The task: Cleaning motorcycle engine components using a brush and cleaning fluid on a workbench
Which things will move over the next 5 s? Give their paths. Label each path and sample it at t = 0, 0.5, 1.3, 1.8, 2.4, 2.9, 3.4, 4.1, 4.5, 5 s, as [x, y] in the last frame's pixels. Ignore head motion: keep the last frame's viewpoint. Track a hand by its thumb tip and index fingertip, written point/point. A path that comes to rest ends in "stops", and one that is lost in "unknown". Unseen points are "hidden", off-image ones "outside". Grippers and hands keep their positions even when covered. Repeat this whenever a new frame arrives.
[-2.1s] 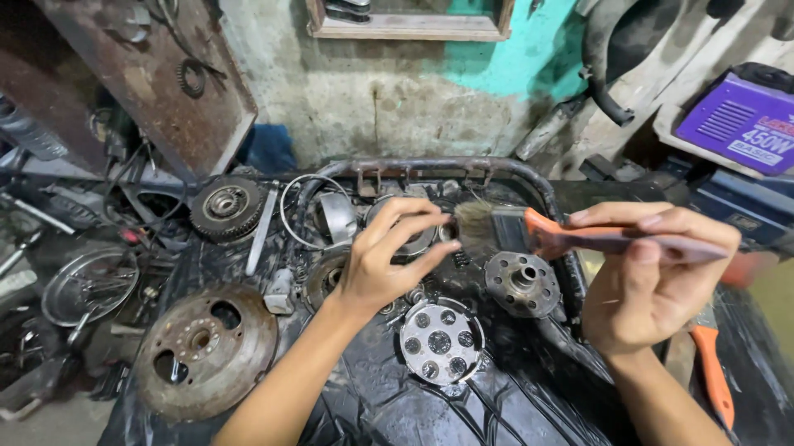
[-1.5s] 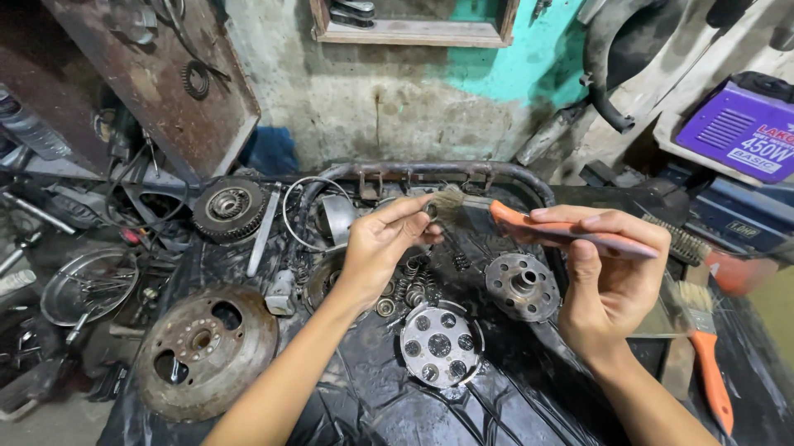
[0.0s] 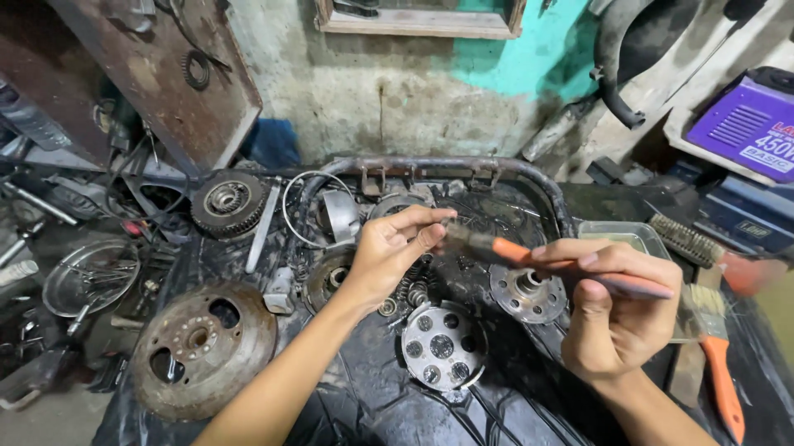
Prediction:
dirty orange-handled paintbrush with dark bristles: [532, 258] [534, 259] [540, 253] [537, 248] [550, 242] [546, 249] [522, 255] [509, 257] [535, 236] [530, 246]
left hand: [442, 231]/[452, 215] [443, 232]/[454, 217] [455, 237]/[456, 211] [452, 234]/[455, 207] [456, 242]/[456, 215] [450, 234]/[448, 207] [440, 230]/[441, 191] [432, 231]/[446, 189] [452, 232]/[450, 204] [444, 227]/[448, 213]
right hand: [594, 283]/[600, 266] [598, 289]/[603, 270] [604, 278]/[613, 260] [604, 256]/[610, 243] [625, 247]/[632, 233] [614, 267]/[625, 249] [581, 275]/[587, 258] [560, 271]/[565, 257] [598, 243]/[605, 232] [592, 261]/[600, 249]

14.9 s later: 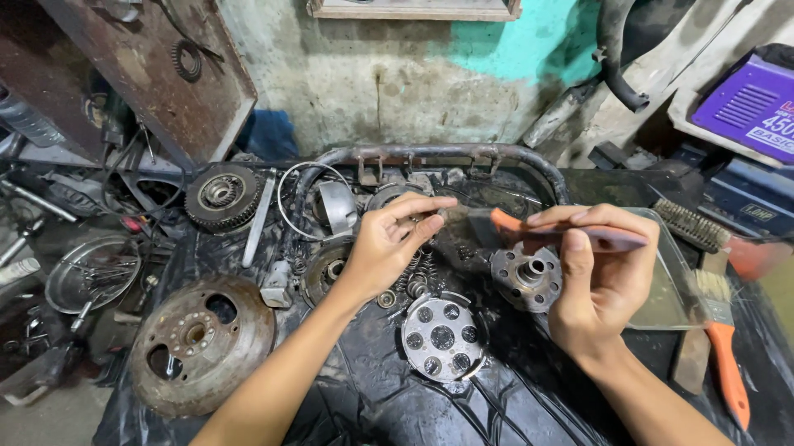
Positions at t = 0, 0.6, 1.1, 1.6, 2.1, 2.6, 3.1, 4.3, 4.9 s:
right hand: [583, 236]/[588, 225] [590, 230]/[592, 220] [595, 233]/[600, 220] [588, 234]/[592, 220] [585, 240]/[591, 226] [587, 239]/[594, 228] [590, 239]/[601, 229] [601, 240]/[611, 229] [596, 234]/[608, 227]

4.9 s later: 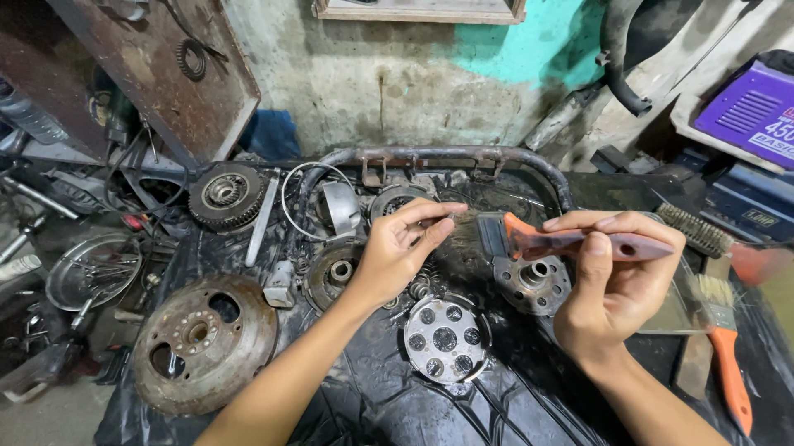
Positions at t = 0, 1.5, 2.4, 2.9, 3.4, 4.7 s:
right hand: [602, 237]/[613, 231] [604, 228]/[615, 223] [595, 225]/[606, 222] [603, 227]/[614, 224] [615, 226]/[626, 225] [605, 237]/[616, 231]

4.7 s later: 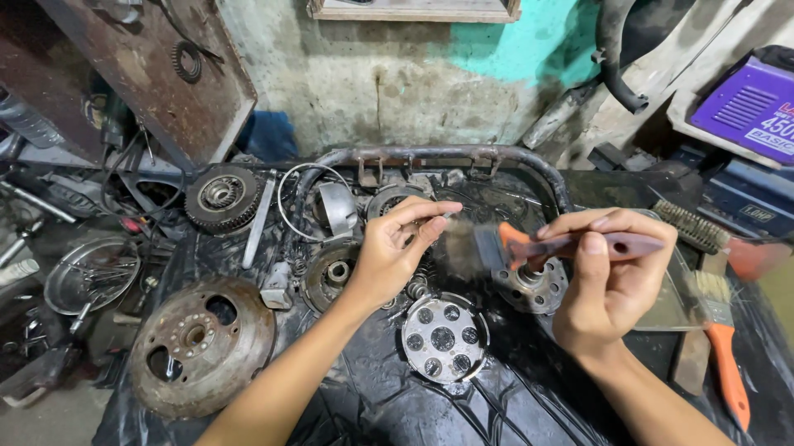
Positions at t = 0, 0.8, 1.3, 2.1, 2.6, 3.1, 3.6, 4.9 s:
dirty orange-handled paintbrush with dark bristles: [538, 248] [536, 248] [531, 245] [490, 277] [491, 278] [495, 297] [483, 312] [465, 287]
right hand: [598, 236]/[610, 230] [600, 232]/[609, 227] [590, 235]/[601, 228] [505, 251]/[498, 243] [505, 247]/[501, 238] [507, 255]/[505, 250] [496, 275]/[494, 273] [482, 253]/[479, 249]

